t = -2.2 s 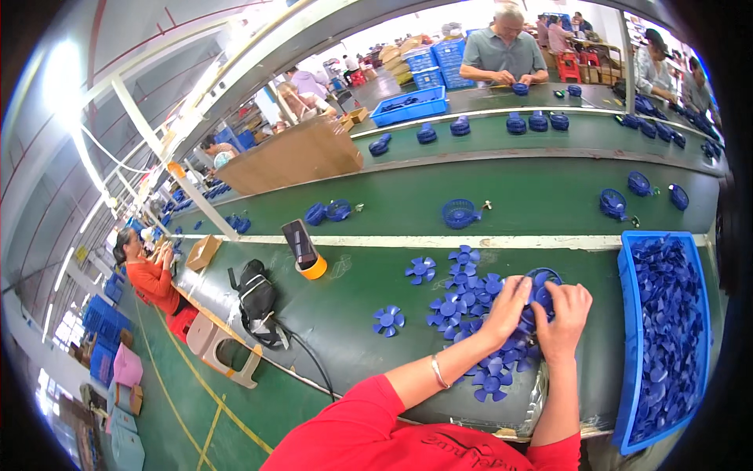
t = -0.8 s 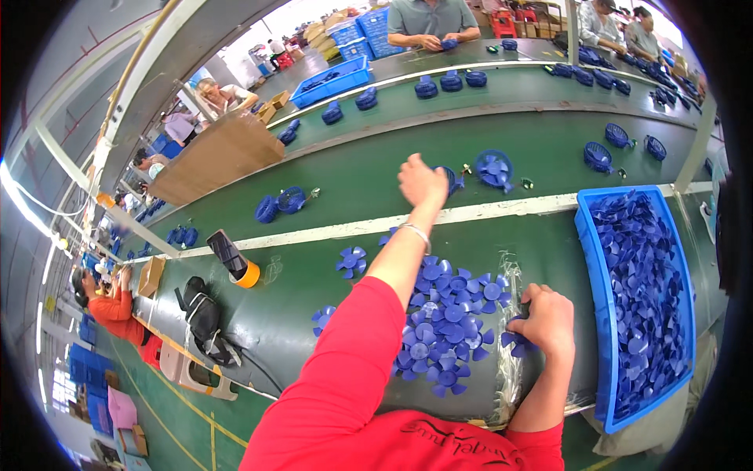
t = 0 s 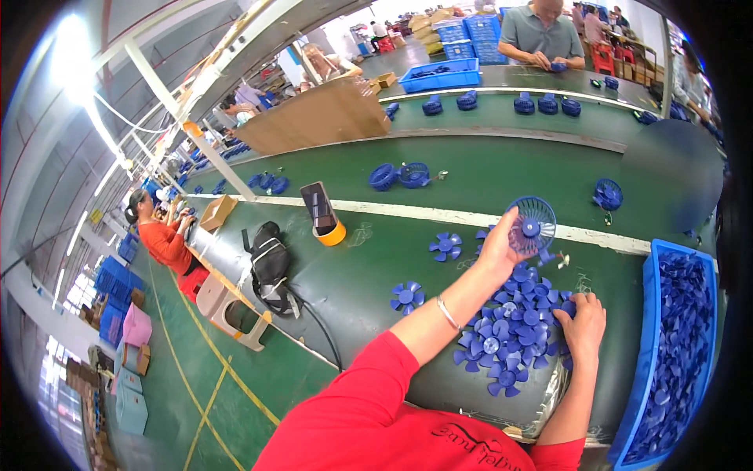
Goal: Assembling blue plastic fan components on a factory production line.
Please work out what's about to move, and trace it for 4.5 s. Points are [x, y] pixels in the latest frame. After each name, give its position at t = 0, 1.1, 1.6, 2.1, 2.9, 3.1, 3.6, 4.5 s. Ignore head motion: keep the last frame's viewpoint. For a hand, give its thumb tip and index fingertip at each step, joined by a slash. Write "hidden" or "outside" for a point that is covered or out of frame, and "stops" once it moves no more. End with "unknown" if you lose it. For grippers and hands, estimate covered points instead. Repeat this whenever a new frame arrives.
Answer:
blue fan housing: [531, 225] [551, 304] [569, 248] [683, 229] stops
blue fan housing: [414, 175] [414, 175] [414, 175] [476, 171] [576, 249] [551, 256] [532, 273] [580, 288]
blue fan blade: [565, 309] [578, 286] [580, 248] [583, 195] stops
blue fan blade: hidden hidden [572, 347] [568, 350] [583, 295] [584, 302] [574, 308] [555, 288]
left hand: [512, 207]/[528, 213] [567, 300]/[563, 278] [579, 237]/[567, 230] [470, 178]/[452, 189] [531, 225]/[541, 231] [511, 232]/[522, 237] [496, 248]/[511, 252] [549, 279]/[545, 270]
right hand: [560, 316]/[574, 301] [569, 300]/[587, 274] [572, 302]/[595, 275] [565, 355]/[582, 334] [592, 301]/[606, 274] [612, 306]/[619, 286] [579, 317]/[578, 306] [547, 304]/[563, 284]

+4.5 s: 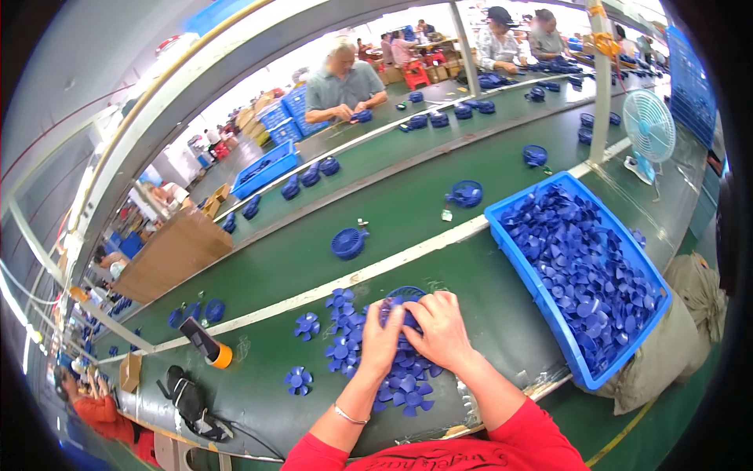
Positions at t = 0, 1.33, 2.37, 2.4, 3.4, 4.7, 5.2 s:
blue fan housing: [406, 306] [416, 289] [370, 246] stops
blue fan blade: [404, 312] [417, 289] [372, 245] stops
blue fan blade: [299, 380] [299, 380] [301, 378] [303, 378] [314, 378] [308, 379] [308, 379]
blue fan blade: hidden hidden [418, 318] [418, 319] [435, 303] stops
left hand: [398, 308]/[395, 301] [409, 282]/[405, 276] [292, 361]/[282, 352] [297, 365]/[286, 355] [335, 391]/[310, 372] [367, 437]/[362, 419] [334, 396]/[335, 390]
right hand: [407, 327]/[408, 305] [419, 311]/[439, 277] [425, 333]/[420, 311] [428, 335]/[421, 314] [440, 362]/[442, 338] [432, 423]/[428, 413] [414, 419]/[415, 412]

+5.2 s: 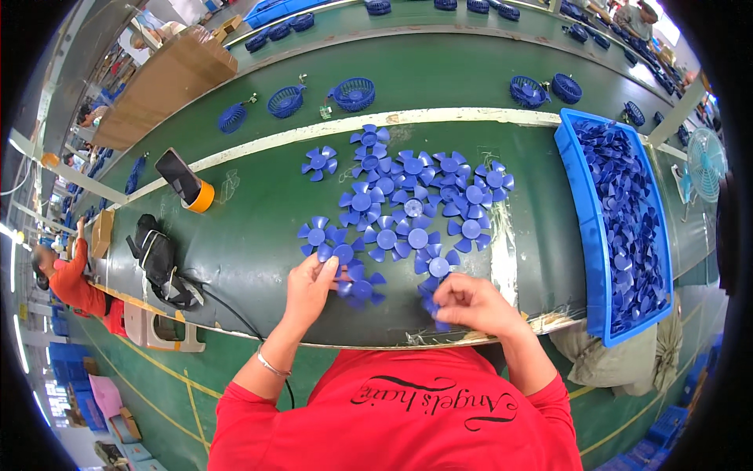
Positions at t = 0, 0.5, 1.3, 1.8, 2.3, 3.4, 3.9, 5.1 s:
blue fan blade: [494, 179] [494, 179] [481, 178] [474, 177] [461, 177] [461, 181] [511, 163] [493, 166]
blue fan blade: [437, 300] [437, 274] [437, 274] hidden hidden hidden hidden hidden
left hand: [337, 262]/[338, 253] [351, 234]/[344, 224] [413, 218]/[402, 201] [432, 190]/[423, 164] [386, 138]/[366, 119] [415, 194]/[395, 172] [432, 218]/[413, 209] [481, 128]/[483, 101]
right hand: [435, 313]/[436, 304] [451, 203]/[452, 196] [466, 173]/[476, 152] [463, 180]/[471, 163] [457, 192]/[464, 166] [459, 202]/[465, 170] [504, 169]/[524, 154] [491, 170]/[507, 158]

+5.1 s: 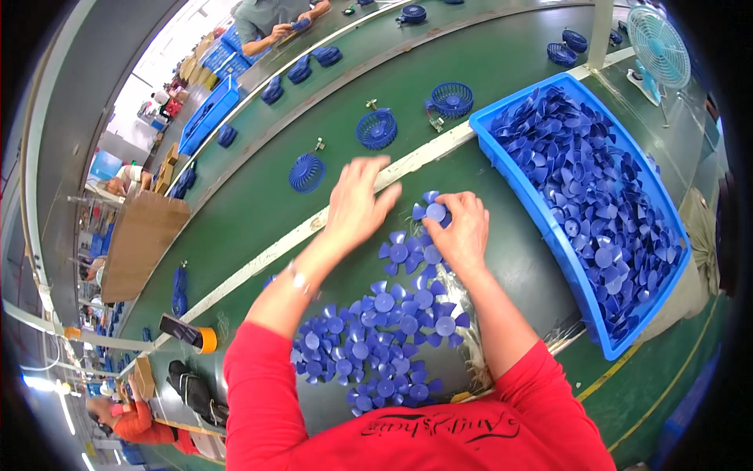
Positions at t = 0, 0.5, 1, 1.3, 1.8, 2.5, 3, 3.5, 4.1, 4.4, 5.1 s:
blue fan housing: [451, 99] [431, 98] [275, 218] [274, 207] [392, 246] [391, 267] [364, 134] [353, 133] stops
blue fan housing: [376, 128] [374, 120] [350, 141] [325, 163] [240, 250] [240, 250] [240, 250] [306, 194] [368, 262] [377, 266] [381, 157]
blue fan blade: [434, 212] [438, 206] [428, 222] [435, 223] [393, 269] [390, 267] [363, 136] [353, 133] stops
blue fan blade: hidden hidden hidden hidden hidden hidden [400, 252] [400, 259] [379, 248] [380, 249] [384, 156]
left hand: [396, 191]/[385, 162] [409, 114]/[415, 109] [259, 211]/[256, 204] [260, 200]/[257, 190] [373, 221]/[373, 211] [401, 251]/[387, 235] [332, 123]/[330, 118] [293, 192]/[290, 184] [353, 225]/[369, 217] [389, 243]/[380, 228] [370, 146]/[358, 138]
right hand: [429, 223]/[440, 201] [432, 231]/[441, 208] [432, 229]/[438, 209] [434, 221]/[442, 200] [396, 253]/[398, 225] [394, 264]/[412, 238] [428, 232]/[436, 209] [405, 272]/[399, 251] [392, 258]/[391, 230] [393, 259]/[401, 218] [423, 233]/[443, 197]

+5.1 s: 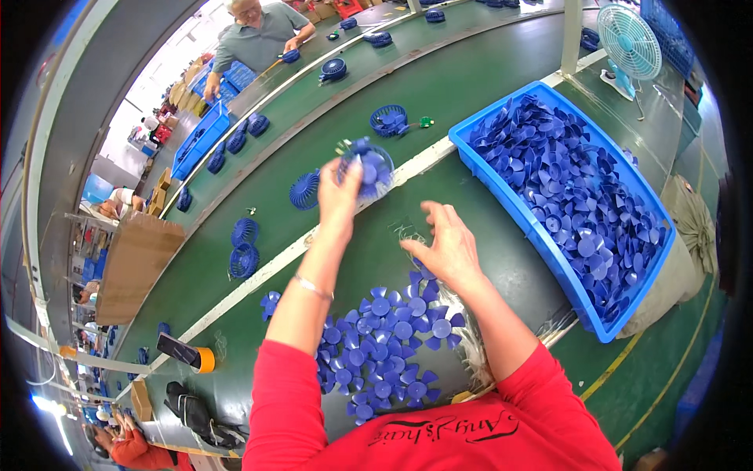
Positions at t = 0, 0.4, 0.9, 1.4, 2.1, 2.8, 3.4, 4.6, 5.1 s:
blue fan housing: [367, 171] [368, 140] stops
blue fan housing: [307, 190] [317, 183] [322, 234] [380, 259] [390, 234] [357, 143] stops
blue fan housing: [245, 233] [245, 233] [245, 233] [245, 233] [245, 233] [288, 204] [254, 257] [367, 291] [355, 292]
blue fan blade: [369, 172] [368, 140] [368, 140] [368, 140] [368, 140] [368, 140] [368, 140] hidden hidden
blue fan blade: [424, 280] [423, 273] [414, 260] [380, 261] [390, 234] [357, 143] stops
blue fan blade: hidden hidden hidden hidden hidden [411, 301] [415, 268] [376, 279] [364, 285]
left hand: [356, 165]/[344, 158] [330, 192]/[309, 172] [293, 223]/[320, 219] [378, 256]/[372, 243] [388, 231]/[378, 218] [293, 212]/[273, 192] [234, 255]/[255, 246] [369, 274]/[366, 264] [360, 278]/[357, 280]
right hand: [410, 243]/[427, 208] [433, 276]/[425, 261] [426, 267]/[420, 252] [384, 276]/[382, 246] [386, 255]/[411, 217] [414, 271]/[407, 254] [427, 278]/[421, 262] [376, 292]/[386, 255] [374, 292]/[377, 251]

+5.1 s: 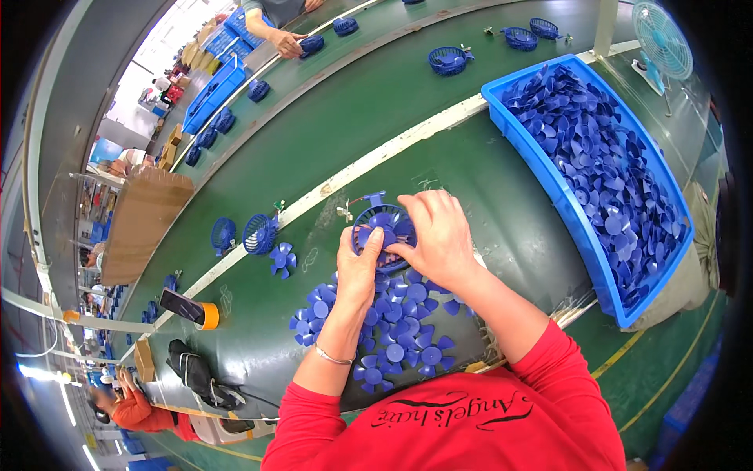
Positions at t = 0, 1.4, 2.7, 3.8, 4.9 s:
blue fan housing: [385, 235] [386, 241] [383, 114] stops
blue fan housing: [260, 233] [260, 233] [353, 236] [302, 193] [262, 186]
blue fan housing: [224, 234] [224, 234] [224, 234] [224, 234] [330, 180]
blue fan blade: [386, 235] [387, 239] [383, 114] stops
blue fan blade: hidden hidden [385, 225] [301, 191] [262, 186]
blue fan blade: hidden hidden hidden [409, 278] [414, 240]
left hand: [380, 230]/[376, 232] [393, 245]/[381, 231] [331, 218]/[346, 214] [297, 181]/[288, 180] [306, 177]/[315, 181]
right hand: [395, 245]/[402, 201] [391, 256]/[406, 226] [394, 241]/[395, 210] [387, 249]/[398, 207] [427, 250]/[421, 233]

